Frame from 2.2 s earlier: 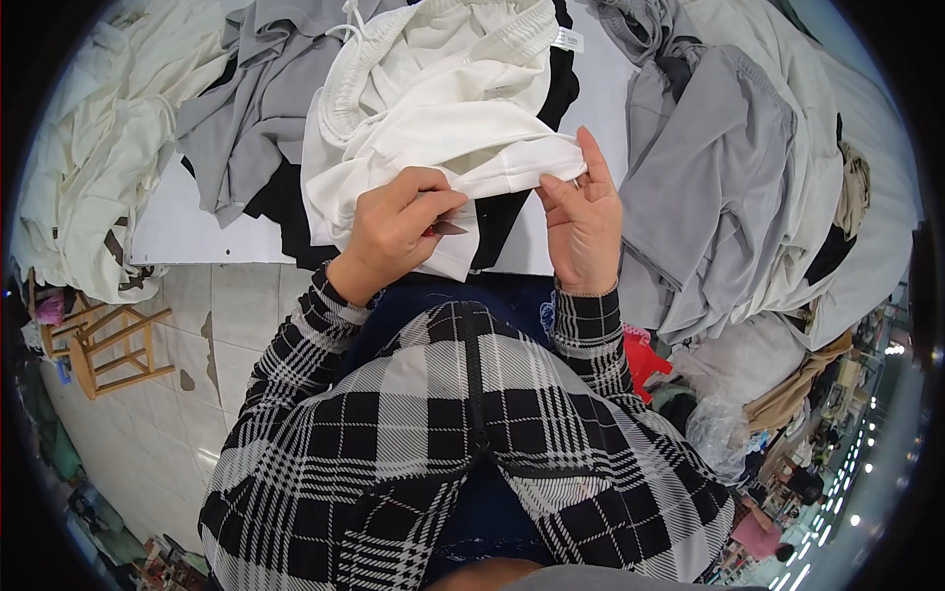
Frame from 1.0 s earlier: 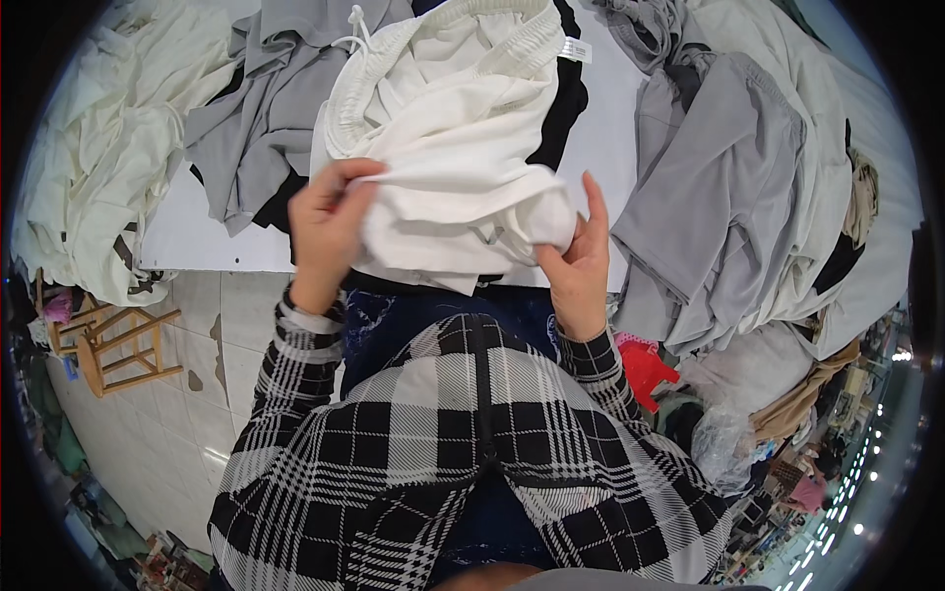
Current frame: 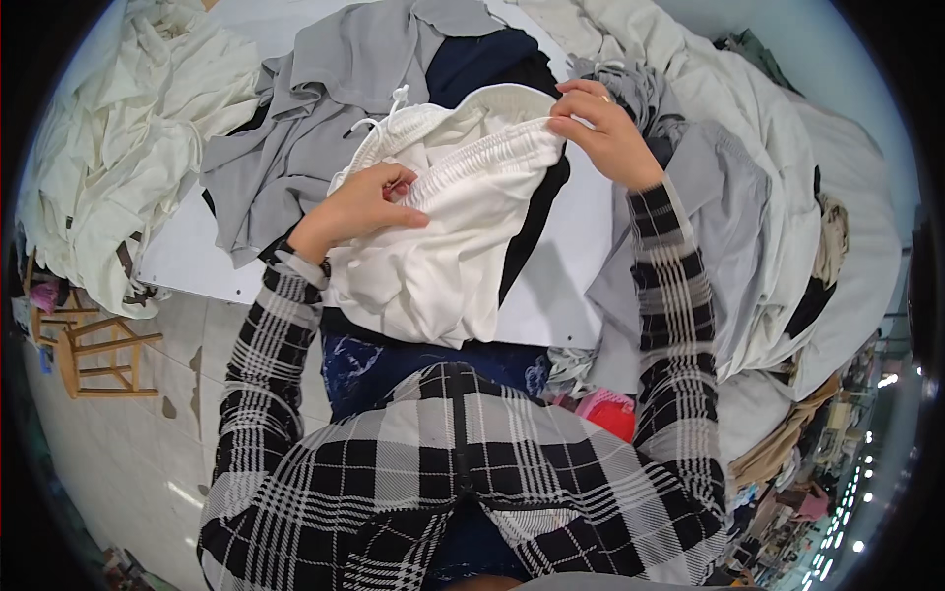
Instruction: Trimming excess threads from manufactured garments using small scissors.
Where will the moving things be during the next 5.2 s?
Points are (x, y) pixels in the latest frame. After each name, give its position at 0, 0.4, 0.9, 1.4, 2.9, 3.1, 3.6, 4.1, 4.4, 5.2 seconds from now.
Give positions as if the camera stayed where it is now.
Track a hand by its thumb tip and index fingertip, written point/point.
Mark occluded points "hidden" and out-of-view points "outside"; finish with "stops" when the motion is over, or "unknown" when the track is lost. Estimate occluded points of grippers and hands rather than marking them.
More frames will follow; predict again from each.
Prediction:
white drawstring shorts: (443, 214) (495, 227) (555, 270) (611, 236) (422, 171) (421, 171) (419, 182) (417, 201) (426, 212) (469, 318)
small metal thread snips: (396, 188) (352, 104) (234, 134) hidden (374, 171) (333, 179) (376, 209) (359, 199) (353, 238) hidden
left hand: (420, 217)/(411, 184) (392, 106)/(388, 120) (280, 116)/(282, 124) (560, 233)/(566, 192) (377, 173)/(355, 154) (361, 177)/(356, 165) (385, 205)/(377, 189) (365, 203)/(346, 177) (383, 268)/(380, 244) (416, 317)/(425, 290)
right hand: (554, 127)/(555, 123) (704, 120)/(666, 138) (763, 168)/(708, 161) (797, 149)/(764, 144) (496, 210)/(514, 173) (498, 207)/(519, 170) (523, 239)/(524, 211) (482, 294)/(484, 273) (508, 261)/(530, 234) (497, 265)/(455, 261)

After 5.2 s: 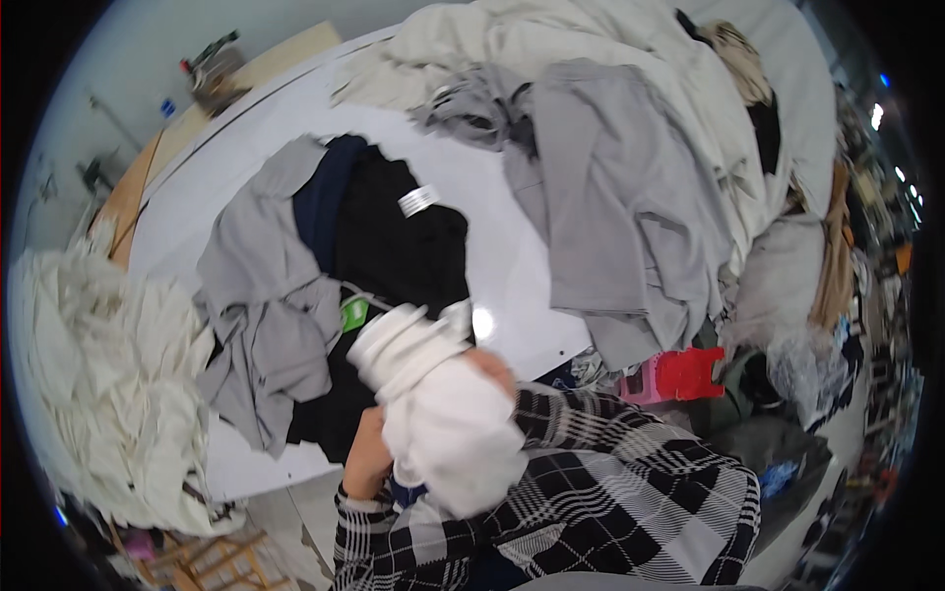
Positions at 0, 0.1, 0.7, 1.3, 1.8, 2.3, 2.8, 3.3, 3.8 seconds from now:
white drawstring shorts: (440, 414) (427, 428) (449, 393) (446, 338) (444, 372) (436, 372) (529, 426) (463, 245) (370, 379)
left hand: (409, 431)/(406, 405) (407, 431)/(400, 396) (402, 412)/(430, 370) (368, 375)/(357, 330) (370, 382)/(384, 349) (383, 374)/(382, 347) (816, 411)/(759, 368) (226, 390)/(221, 377) unknown
right hand: (420, 371)/(384, 393) (418, 366)/(381, 389) (481, 384)/(447, 392) (482, 361)/(472, 331) (508, 350)/(472, 334) (498, 321)/(462, 304) (605, 371)/(585, 389) (646, 315)/(659, 292) (486, 468)/(444, 268)

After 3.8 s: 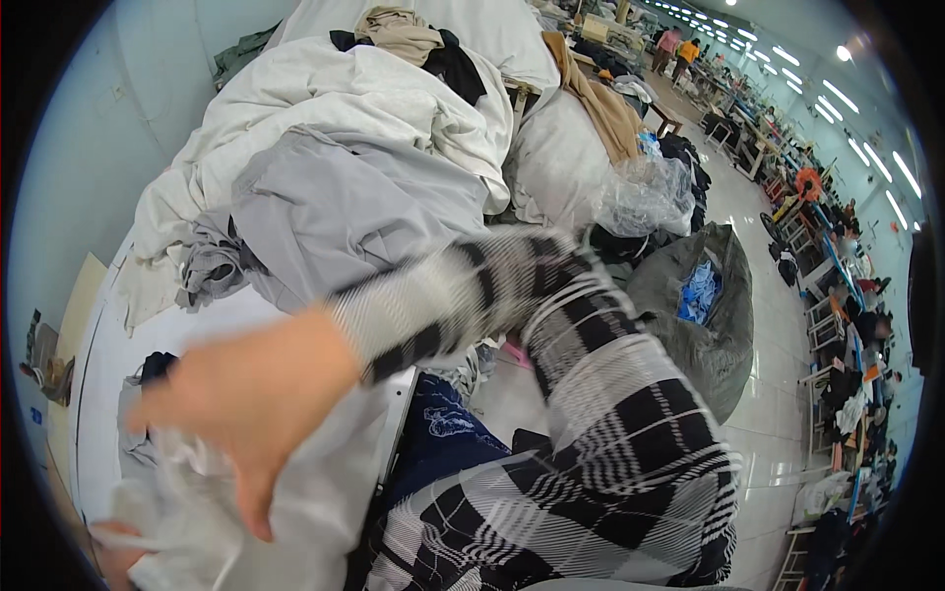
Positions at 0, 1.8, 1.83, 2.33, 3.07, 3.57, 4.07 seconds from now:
white drawstring shorts: (251, 517) (305, 187) stops
grey elastic-waist shorts: hidden (260, 531) (267, 535) (277, 480) (295, 452) (291, 459) (290, 481)
right hand: (275, 527)/(169, 430) (305, 535)/(249, 491) (299, 537)/(250, 501) (262, 474)/(229, 425) (298, 492)/(296, 496) (337, 522)/(337, 515) (322, 484)/(310, 475)

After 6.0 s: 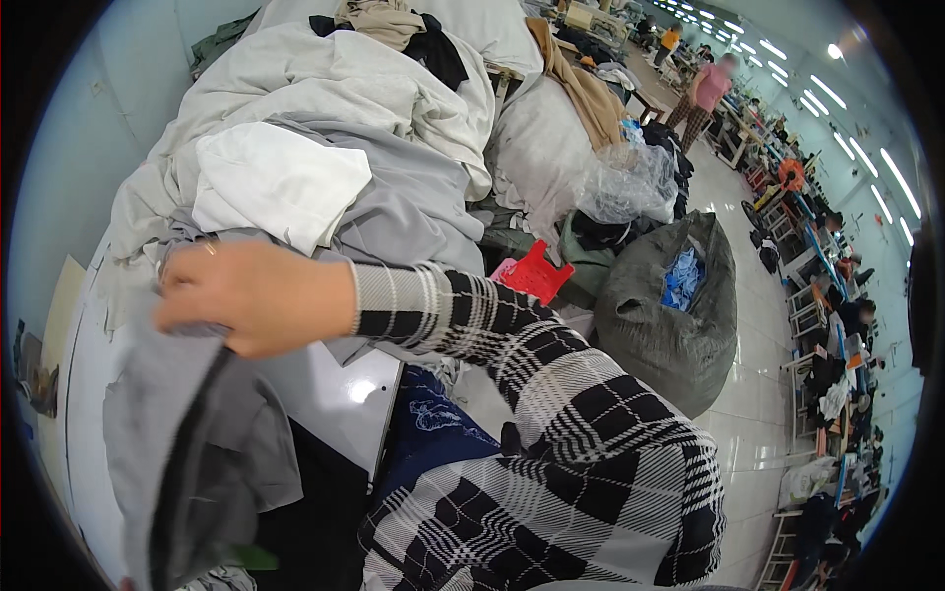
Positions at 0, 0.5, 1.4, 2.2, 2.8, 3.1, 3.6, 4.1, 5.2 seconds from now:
grey elastic-waist shorts: (199, 451) (264, 476) (318, 492) (311, 491) (266, 481) (264, 486) (266, 491) (293, 486) (281, 522)
small metal thread snips: hidden hidden hidden hidden (212, 583) hidden hidden hidden outside
right hand: (202, 339)/(155, 343) (216, 394)/(192, 391) (270, 518)/(246, 481) (302, 508)/(288, 482) (221, 348)/(242, 338) (221, 342)/(251, 325) (239, 368)/(254, 335) (254, 433)/(258, 418) (326, 445)/(310, 413)

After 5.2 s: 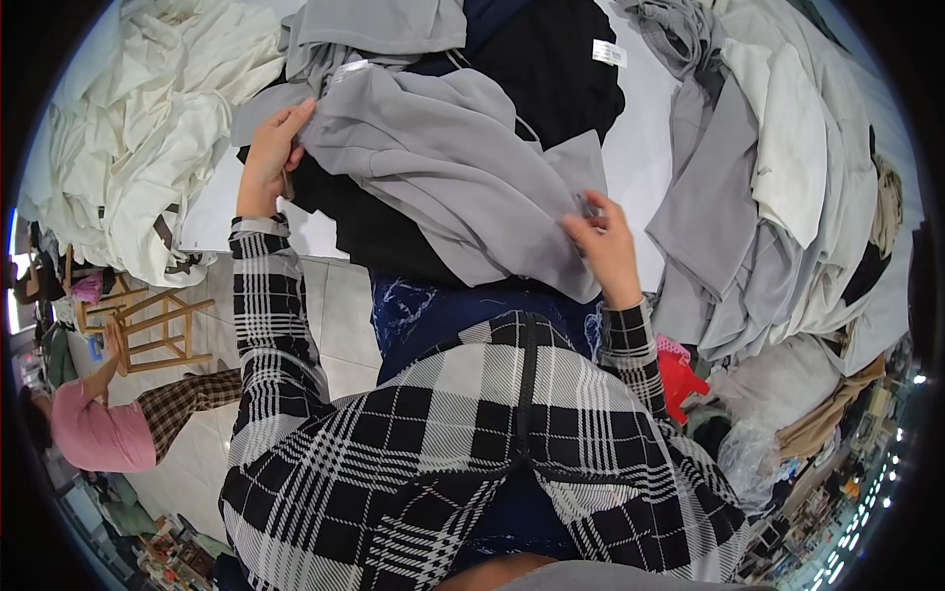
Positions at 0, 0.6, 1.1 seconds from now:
grey elastic-waist shorts: (450, 170) (459, 179) (470, 180)
small metal thread snips: (286, 183) (257, 179) (292, 180)
left hand: (309, 105)/(313, 116) (265, 120)/(269, 126) (306, 106)/(311, 114)
right hand: (568, 222)/(592, 197) (705, 225)/(698, 223) (684, 191)/(679, 193)

